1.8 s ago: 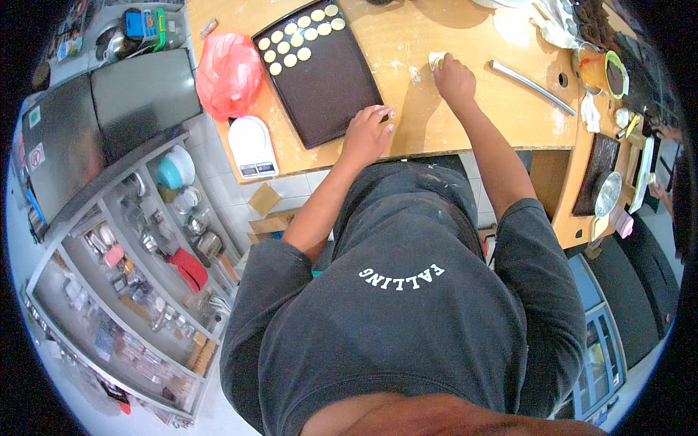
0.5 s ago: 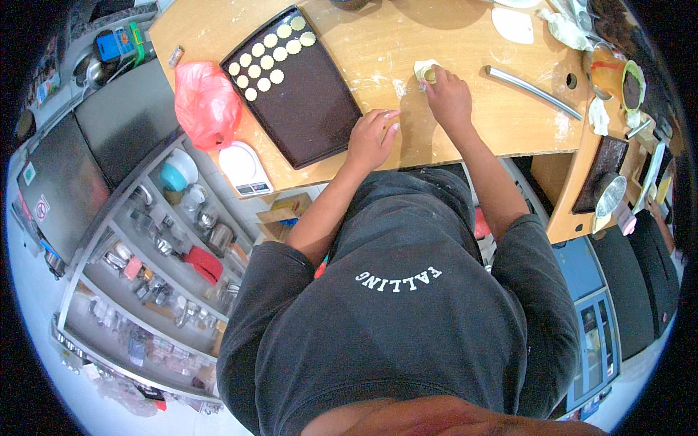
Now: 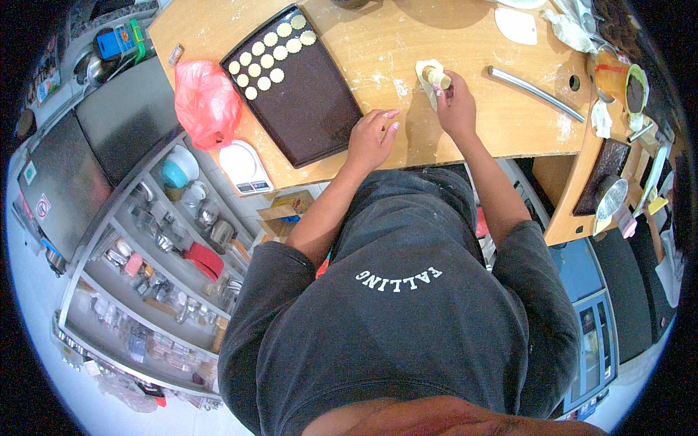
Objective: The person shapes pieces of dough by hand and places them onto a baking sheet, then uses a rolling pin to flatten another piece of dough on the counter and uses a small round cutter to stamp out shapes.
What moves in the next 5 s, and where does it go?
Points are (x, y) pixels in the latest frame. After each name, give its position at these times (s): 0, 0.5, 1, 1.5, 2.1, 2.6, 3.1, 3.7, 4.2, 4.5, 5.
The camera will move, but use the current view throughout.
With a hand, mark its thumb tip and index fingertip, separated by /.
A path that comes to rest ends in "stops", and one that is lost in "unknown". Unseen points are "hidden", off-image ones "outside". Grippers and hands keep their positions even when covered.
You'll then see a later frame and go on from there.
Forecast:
small round yellow cutter: (440, 80) (465, 88) hidden hidden hidden (467, 100) stops
small scalloped dough round: hidden (433, 71) (433, 66) (434, 65) (435, 65) (414, 99) (357, 144) (336, 138) (330, 130) (325, 119) (314, 104)
left hand: (396, 126)/(396, 115) (392, 132)/(393, 118) (376, 151)/(376, 137) (352, 155)/(351, 140) (348, 159)/(347, 146) (353, 157)/(351, 144) (349, 149)/(350, 144) (333, 141)/(333, 140) (326, 135)/(325, 133) (322, 123)/(321, 121) (313, 109)/(314, 108)
right hand: (440, 88)/(446, 72) (459, 92)/(471, 78) (432, 74)/(441, 54) (432, 68)/(443, 62) (433, 64)/(445, 60) (410, 99)/(417, 94) (363, 143)/(364, 139) (347, 138)/(347, 136) (340, 128)/(345, 126) (336, 116)/(338, 117) (326, 103)/(325, 104)

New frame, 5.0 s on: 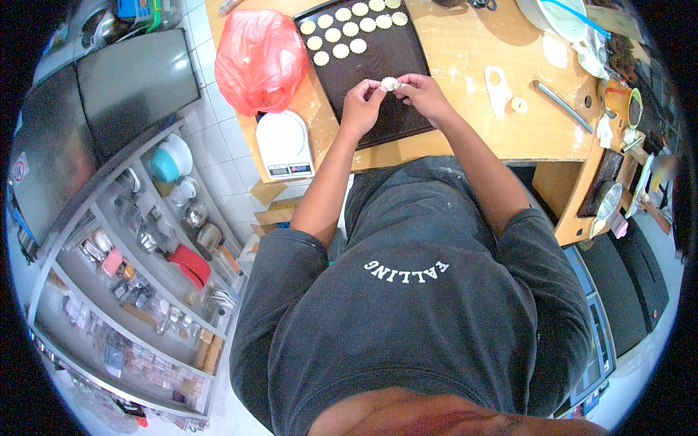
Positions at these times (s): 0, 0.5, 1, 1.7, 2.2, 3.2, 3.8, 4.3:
small scalloped dough round: (389, 84) (395, 92) (398, 88) (399, 93) (387, 47) (378, 45) stops
left hand: (384, 89)/(382, 90) (391, 96)/(388, 96) (393, 94)/(393, 94) (392, 98)/(391, 94) (375, 121)/(372, 112) (377, 150)/(371, 141) (425, 116)/(420, 105) (479, 117)/(470, 98)
right hand: (396, 87)/(393, 88) (399, 89)/(394, 75) (405, 87)/(403, 72) (407, 94)/(403, 75) (389, 47)/(392, 35) (385, 58)/(393, 48) (500, 112)/(501, 105) (522, 114)/(521, 107)

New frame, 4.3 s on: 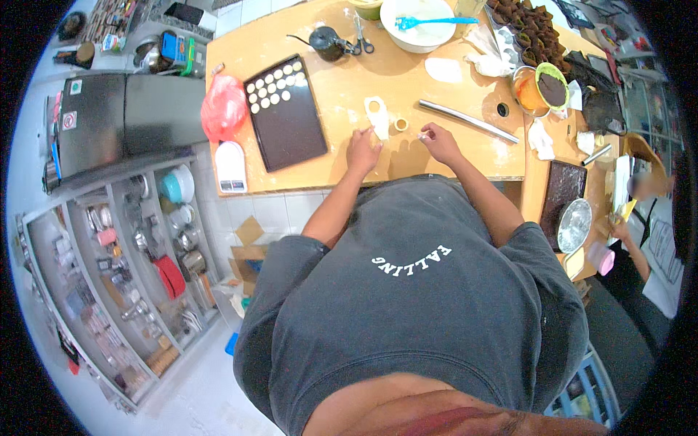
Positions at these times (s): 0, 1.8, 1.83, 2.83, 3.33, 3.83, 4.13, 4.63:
small round yellow cutter: (400, 124) (405, 122) (404, 121) (388, 118) (388, 118) (385, 118) hidden hidden
left hand: (382, 145)/(374, 130) (357, 153)/(357, 146) (356, 153)/(356, 146) (329, 157)/(330, 150) (326, 155)/(327, 149) (327, 150)/(327, 142) (320, 150)/(321, 143) (317, 149)/(319, 142)
right hand: (420, 135)/(425, 131) (405, 128)/(409, 119) (404, 128)/(408, 118) (386, 124)/(394, 113) (386, 126)/(393, 114) (381, 122)/(394, 107) (366, 96)/(383, 76) (369, 98)/(383, 80)

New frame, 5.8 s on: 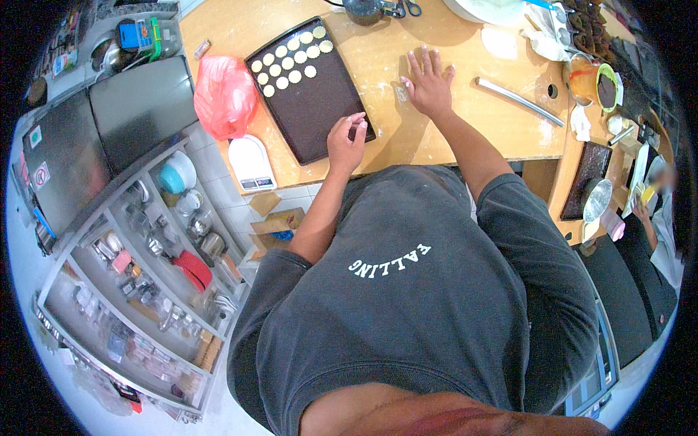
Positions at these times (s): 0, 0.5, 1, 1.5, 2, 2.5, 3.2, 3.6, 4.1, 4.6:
small round yellow cutter: hidden hidden hidden (433, 96) (432, 93) (459, 94) (488, 117) (488, 110) (488, 114) (486, 108)
left hand: (363, 125)/(362, 116) (367, 136)/(366, 127) (366, 143)/(365, 135) (361, 158)/(359, 150) (358, 150)/(357, 141) (372, 142)/(371, 132) (438, 113)/(424, 120) (430, 114)/(420, 123) (413, 85)/(406, 72) (414, 82)/(410, 71)
right hand: (406, 77)/(411, 53) (412, 70)/(421, 48) (413, 69)/(423, 48) (452, 76)/(454, 62) (430, 101)/(434, 83) (456, 97)/(461, 90) (485, 122)/(489, 109) (487, 114)/(486, 99) stops

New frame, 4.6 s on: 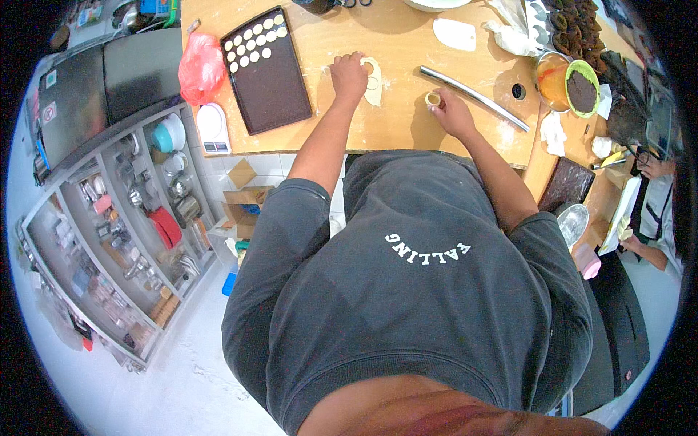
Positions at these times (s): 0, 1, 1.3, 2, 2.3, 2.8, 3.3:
small round yellow cutter: (433, 99) (431, 103) (436, 108) (424, 115) stops
flattened strip of dough: (372, 81) (377, 113) stops
white plastic dough scraper: (455, 34) (455, 34) (455, 34) (449, 32) (447, 34) (451, 40) (413, 75)
left hand: (363, 69)/(362, 59) (370, 99)/(364, 89) (375, 89)/(368, 76) (370, 94)/(361, 78) (377, 88)/(363, 71) (399, 91)/(388, 73) (364, 94)/(357, 85)
right hand: (431, 109)/(435, 94) (429, 108)/(434, 93) (436, 114)/(439, 98) (457, 43)/(464, 16) (458, 47)/(458, 15) (453, 58)/(460, 32) (417, 75)/(416, 61)

